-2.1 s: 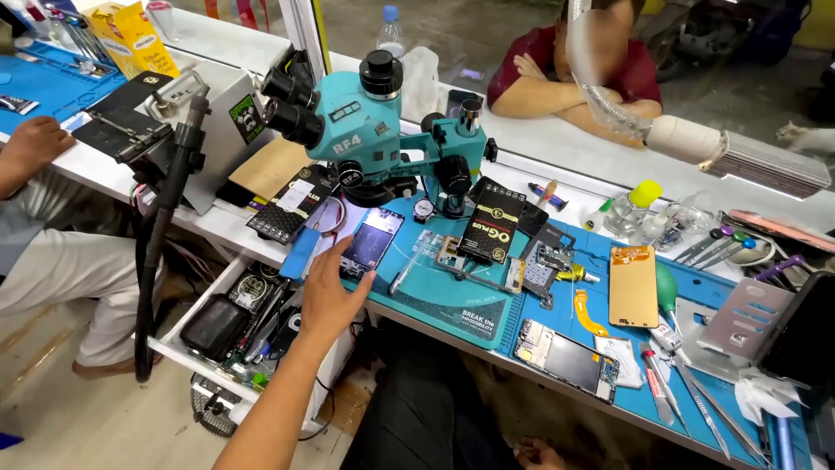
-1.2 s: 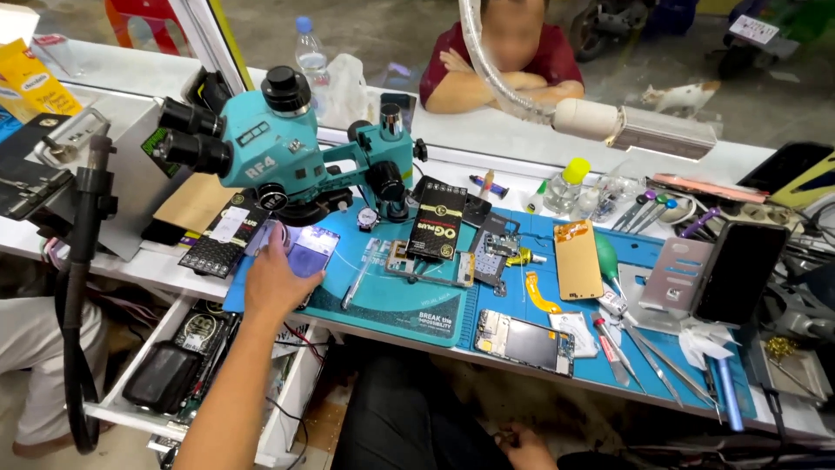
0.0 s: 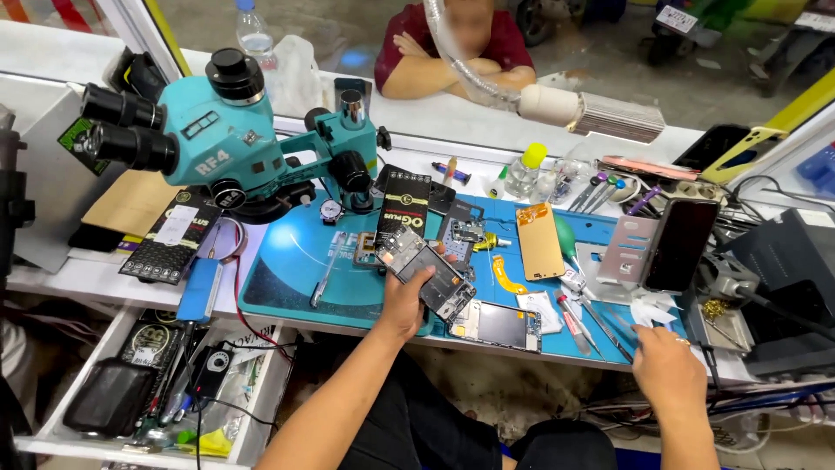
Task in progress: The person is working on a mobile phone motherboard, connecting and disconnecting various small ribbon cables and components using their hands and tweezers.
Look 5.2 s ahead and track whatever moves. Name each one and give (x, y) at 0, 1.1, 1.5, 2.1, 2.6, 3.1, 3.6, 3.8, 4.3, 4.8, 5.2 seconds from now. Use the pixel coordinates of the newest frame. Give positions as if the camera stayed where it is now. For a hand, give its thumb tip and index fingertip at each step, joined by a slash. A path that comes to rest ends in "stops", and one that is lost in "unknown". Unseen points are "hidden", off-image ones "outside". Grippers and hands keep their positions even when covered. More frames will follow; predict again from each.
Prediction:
metal tweezers: (626, 329) (497, 295) (474, 292) (463, 285) (459, 293) (452, 303) (448, 313) (452, 305) (458, 298) (468, 294) (468, 266)
left hand: (434, 266)/(432, 245) (461, 296)/(419, 248) (467, 298)/(428, 258) (453, 297)/(441, 278) (455, 285)/(423, 267) (446, 282)/(422, 265) (433, 269)/(421, 265) (447, 290)/(438, 275) (461, 299)/(431, 262) (466, 297)/(427, 260) (464, 300)/(425, 253)
right hand: (644, 349)/(636, 329) (472, 294)/(487, 288) (448, 289)/(458, 282) (445, 287)/(452, 281) (436, 291)/(443, 285) (432, 295)/(439, 286) (429, 301)/(435, 298) (434, 290)/(441, 291) (441, 287)/(448, 288) (453, 283)/(460, 282) (482, 269)/(470, 258)

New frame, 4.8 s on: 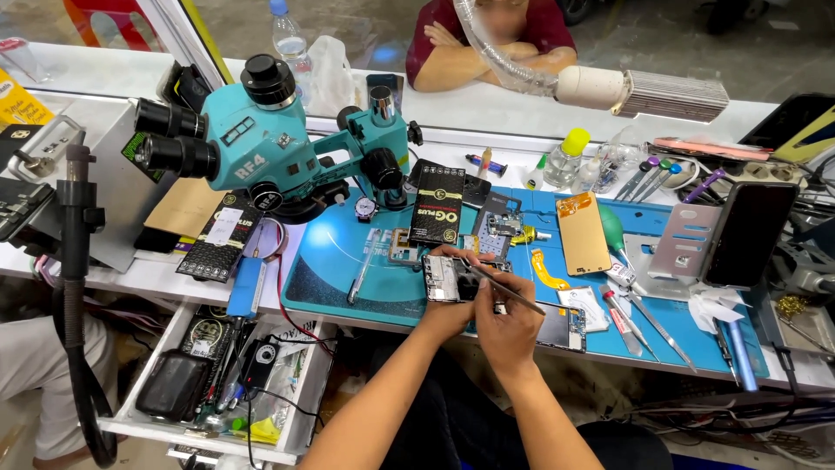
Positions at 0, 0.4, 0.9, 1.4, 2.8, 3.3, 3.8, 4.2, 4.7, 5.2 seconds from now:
phone frame with purple-looking reflective face: (466, 279) (469, 276) (471, 276) (481, 287) (328, 231) (323, 240) stops
opened phone with black centre and ribbon cables: (553, 326) (553, 326) (553, 326) (553, 326) (553, 326) (553, 326) (568, 331) (561, 343) (564, 328) (555, 312)
metal tweezers: (505, 290) (504, 261) (484, 260) (669, 421) (651, 432) (641, 420) (644, 420) (647, 419) outside (777, 369)
left hand: (503, 293)/(461, 255) (501, 296)/(459, 248) (499, 301)/(461, 252) (489, 293)/(481, 237) (350, 237)/(318, 236) (533, 379)/(518, 373) (548, 336)/(542, 348) (551, 353)/(539, 353) (531, 340)/(535, 308) (542, 320)/(549, 303)
right hand: (488, 279)/(496, 277) (520, 264)/(506, 252) (500, 268)/(489, 272) (659, 384)/(662, 389) (630, 400)/(630, 392) (602, 390)/(598, 378) outside (596, 402)/(592, 351) (769, 386)/(782, 385) (589, 293)/(599, 286)

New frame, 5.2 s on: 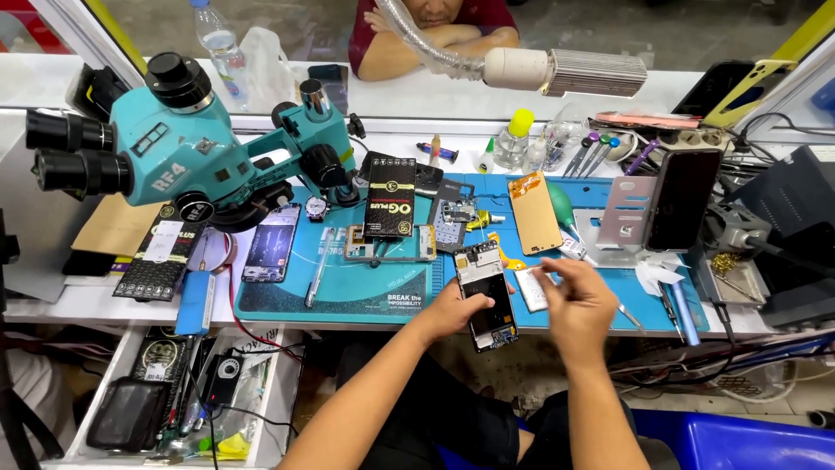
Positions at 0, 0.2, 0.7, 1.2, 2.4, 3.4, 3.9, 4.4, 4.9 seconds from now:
metal tweezers: (708, 323) (682, 305) (527, 280) (525, 288) (512, 298) (534, 268) (531, 260) (517, 273) (519, 261)
right hand: (540, 269)/(548, 262) (618, 255)/(635, 255) (500, 271)/(506, 269) (503, 270)/(501, 266) (504, 273)/(502, 270) (502, 279)/(508, 271) (505, 277)/(507, 271) (506, 274)/(503, 272) (515, 281)/(510, 275)

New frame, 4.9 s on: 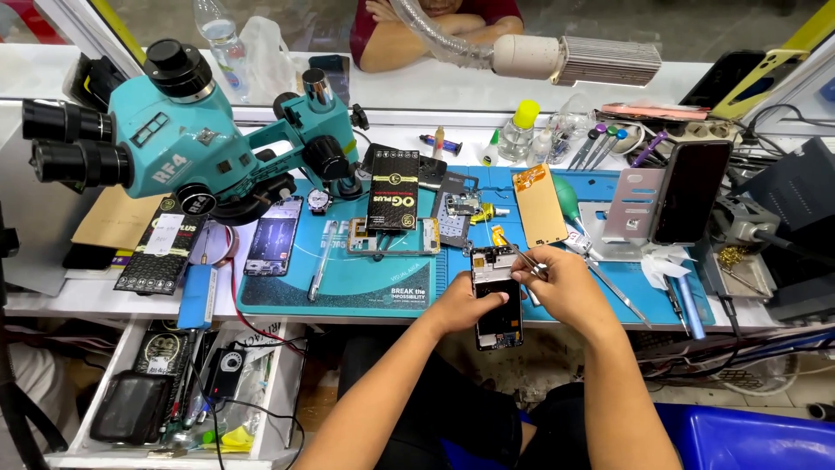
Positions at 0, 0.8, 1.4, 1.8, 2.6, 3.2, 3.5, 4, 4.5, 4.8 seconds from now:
metal tweezers: (526, 258) (515, 253) (525, 253) (519, 260) (527, 244) (520, 270) (518, 275) (524, 272) outside (611, 256)
left hand: (506, 296)/(511, 288) (509, 300)/(513, 294) (513, 298)/(516, 290) (509, 297)/(512, 289) (514, 298)/(516, 294) (507, 288)/(509, 282) (506, 289)/(509, 285) (504, 294)/(507, 290) (505, 290)/(515, 271) (507, 292)/(515, 276)
right hand: (521, 279)/(516, 273) (522, 274)/(522, 276) (522, 273)/(520, 267) (529, 279)/(524, 278) (518, 273)/(526, 266) (507, 270)/(509, 267) (507, 271)/(508, 269) (511, 275)/(514, 272) (810, 259)/(812, 282) (590, 252)/(605, 247)

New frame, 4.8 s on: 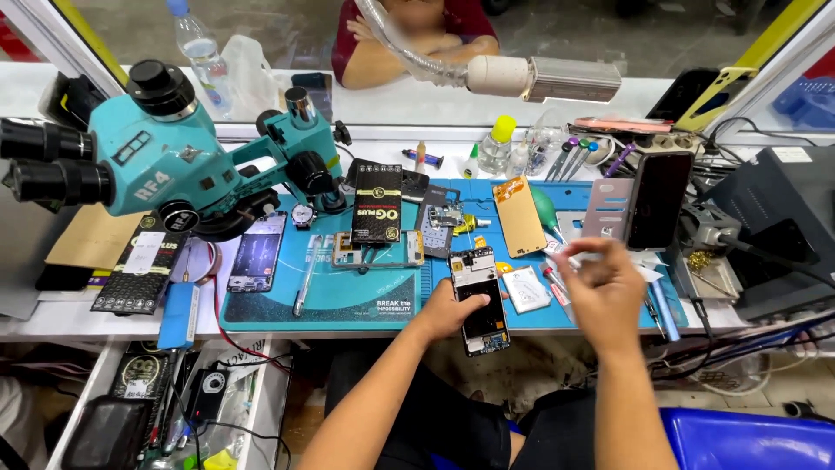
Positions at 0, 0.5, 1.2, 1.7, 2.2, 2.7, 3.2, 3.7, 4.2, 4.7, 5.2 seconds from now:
metal tweezers: (586, 257) (510, 281) (555, 235) (523, 250) (499, 249) (508, 252) (500, 258) (497, 257) (499, 255) (506, 279) (496, 276)
left hand: (490, 297)/(498, 280) (489, 298)/(489, 291) (491, 294)/(493, 289) (488, 294)/(489, 288) (493, 302)/(498, 293) (489, 296)/(491, 291) (495, 300)/(499, 293) (494, 301)/(496, 299) (490, 297)/(491, 295) stops
right hand: (566, 254)/(579, 248) (495, 277)/(496, 259) (501, 263)/(513, 235) (499, 273)/(497, 253) (497, 277)/(489, 257) (501, 272)/(501, 267) (504, 274)/(504, 280) (505, 277)/(508, 284) (501, 270)/(500, 273) (492, 279)/(491, 275) (493, 279)/(490, 274)

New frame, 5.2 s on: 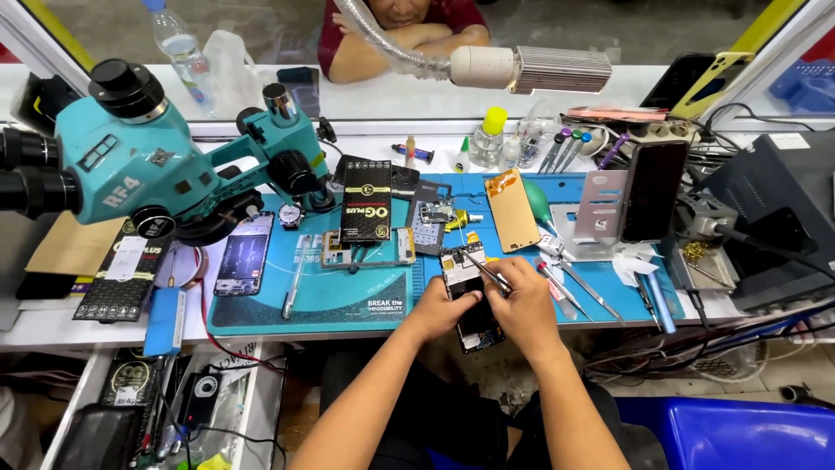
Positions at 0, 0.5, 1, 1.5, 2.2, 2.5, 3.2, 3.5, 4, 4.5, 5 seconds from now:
metal tweezers: (489, 274) (490, 274) (493, 274) (493, 271) (512, 256) (512, 257) (509, 246) (528, 238) (759, 251) (645, 264) (590, 271)
left hand: (479, 293)/(481, 291) (479, 295)/(482, 290) (479, 295)/(480, 293) (479, 293)/(481, 291) (482, 295)/(483, 289) (481, 294)/(483, 289) (483, 294)/(485, 289) (492, 296)/(491, 291) (481, 294)/(491, 273) stops
right hand: (486, 278)/(483, 272) (485, 274)/(483, 276) (485, 273)/(487, 275) (485, 272)/(483, 273) (488, 271)/(493, 265) (489, 271)/(491, 265) (487, 268)/(492, 264) (519, 257)/(511, 250) (706, 277)/(685, 246) (672, 309)/(672, 268) (601, 294)/(601, 271)

